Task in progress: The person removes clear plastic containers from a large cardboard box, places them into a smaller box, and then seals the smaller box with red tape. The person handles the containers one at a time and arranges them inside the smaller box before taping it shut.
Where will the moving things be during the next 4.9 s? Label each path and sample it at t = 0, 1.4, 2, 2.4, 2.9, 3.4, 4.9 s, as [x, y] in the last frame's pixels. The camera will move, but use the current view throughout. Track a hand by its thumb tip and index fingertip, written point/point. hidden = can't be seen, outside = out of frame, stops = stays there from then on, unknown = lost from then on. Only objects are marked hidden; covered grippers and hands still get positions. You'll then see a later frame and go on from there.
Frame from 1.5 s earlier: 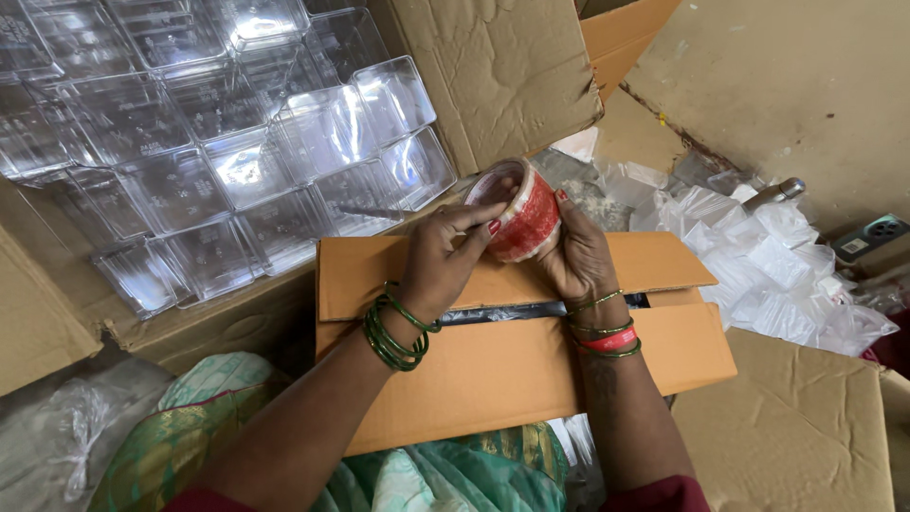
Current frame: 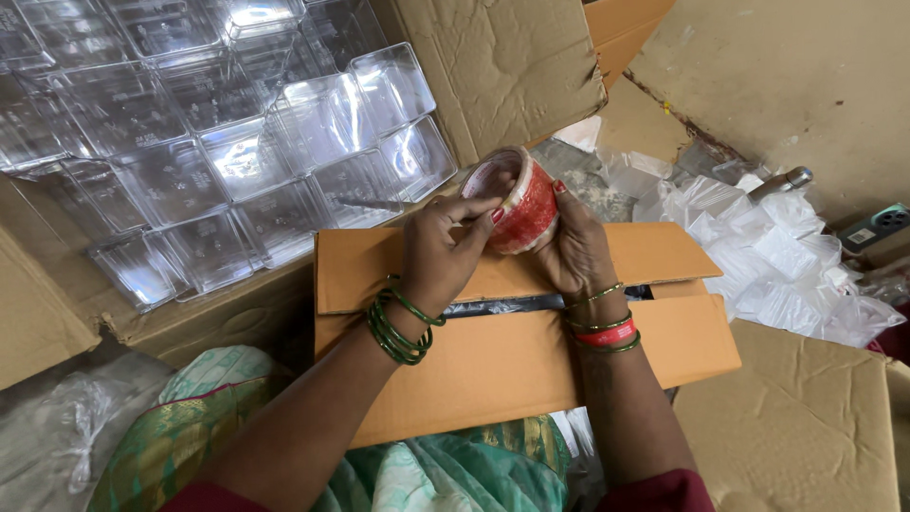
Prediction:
left hand: [490, 214]/[497, 198] [496, 209]/[506, 189] stops

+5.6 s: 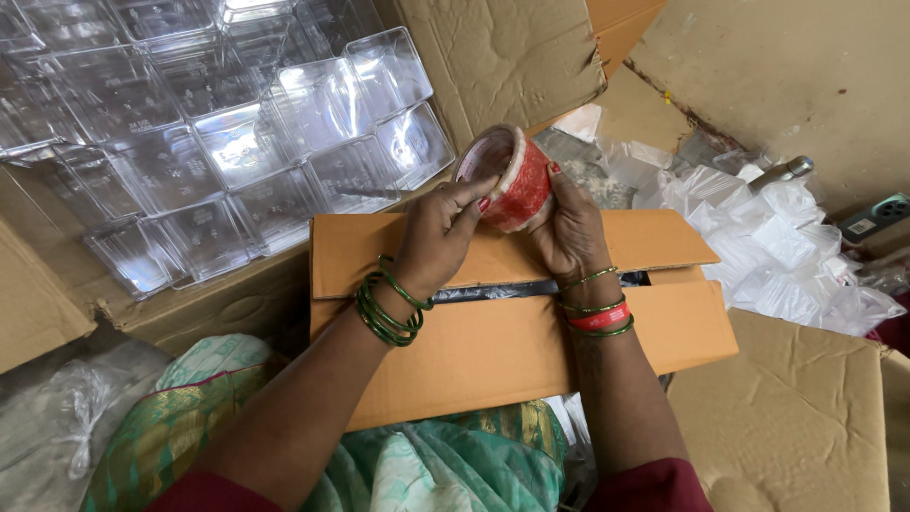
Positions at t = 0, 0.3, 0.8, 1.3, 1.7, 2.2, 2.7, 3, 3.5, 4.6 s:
red tape roll: [506, 179] [505, 176] [501, 175] [477, 194] [494, 159] [500, 182] [499, 181] [496, 178] [501, 178] [491, 175]
left hand: [481, 202]/[496, 178] [490, 200]/[496, 178] [480, 188]/[493, 168] [496, 120]/[487, 109] [502, 191]/[482, 163] [508, 219]/[487, 163] [509, 216]/[472, 158] [515, 206]/[477, 178] [510, 215]/[479, 164] [516, 193]/[474, 179]
right hand: [557, 167]/[532, 153] [557, 164]/[531, 151] [556, 159]/[544, 148] [516, 200]/[498, 191] [507, 205]/[508, 167] [491, 230]/[481, 210] [488, 231]/[477, 211] [487, 233]/[474, 218] [491, 225]/[480, 204] [485, 227]/[479, 219]

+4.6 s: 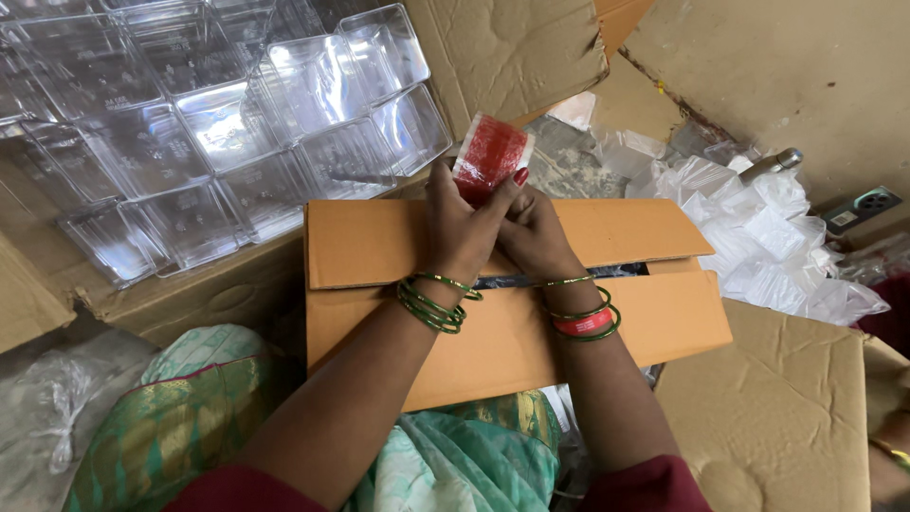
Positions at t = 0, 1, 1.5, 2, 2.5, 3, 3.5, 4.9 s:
red tape roll: [492, 161] [502, 164] [504, 164] [504, 163] [504, 170] stops
left hand: [519, 179]/[475, 164] [514, 187]/[485, 159] [522, 204]/[487, 163] [493, 168]/[485, 148] [489, 176]/[496, 154] [509, 205]/[510, 191] [506, 200]/[508, 187] [505, 198]/[504, 186]
right hand: [485, 213]/[478, 206] [492, 218]/[499, 223] [491, 215]/[482, 195] [541, 174]/[529, 183] [546, 199]/[528, 168] [556, 193]/[540, 163] [550, 200]/[536, 160] [544, 200]/[537, 156]

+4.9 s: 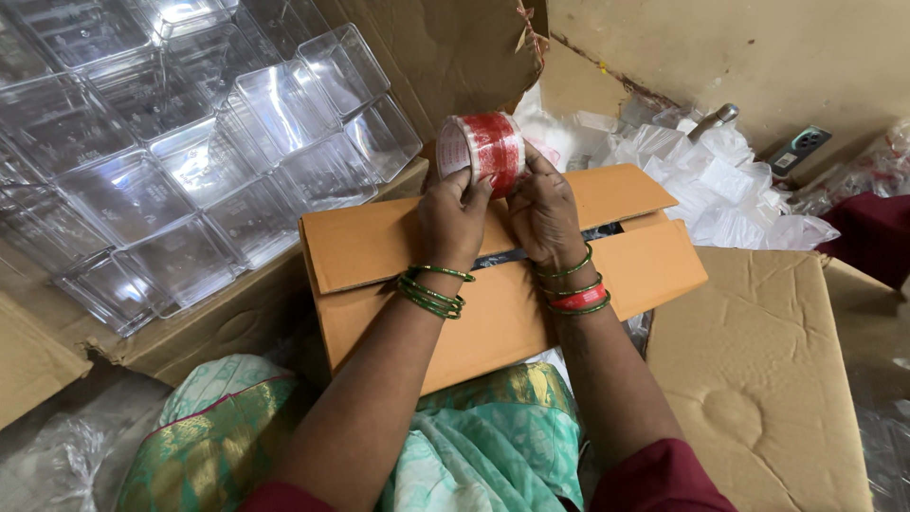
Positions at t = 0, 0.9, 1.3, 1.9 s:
right hand: [524, 174]/[510, 136] [542, 192]/[552, 177] [535, 178]/[538, 170] [525, 178]/[533, 166]

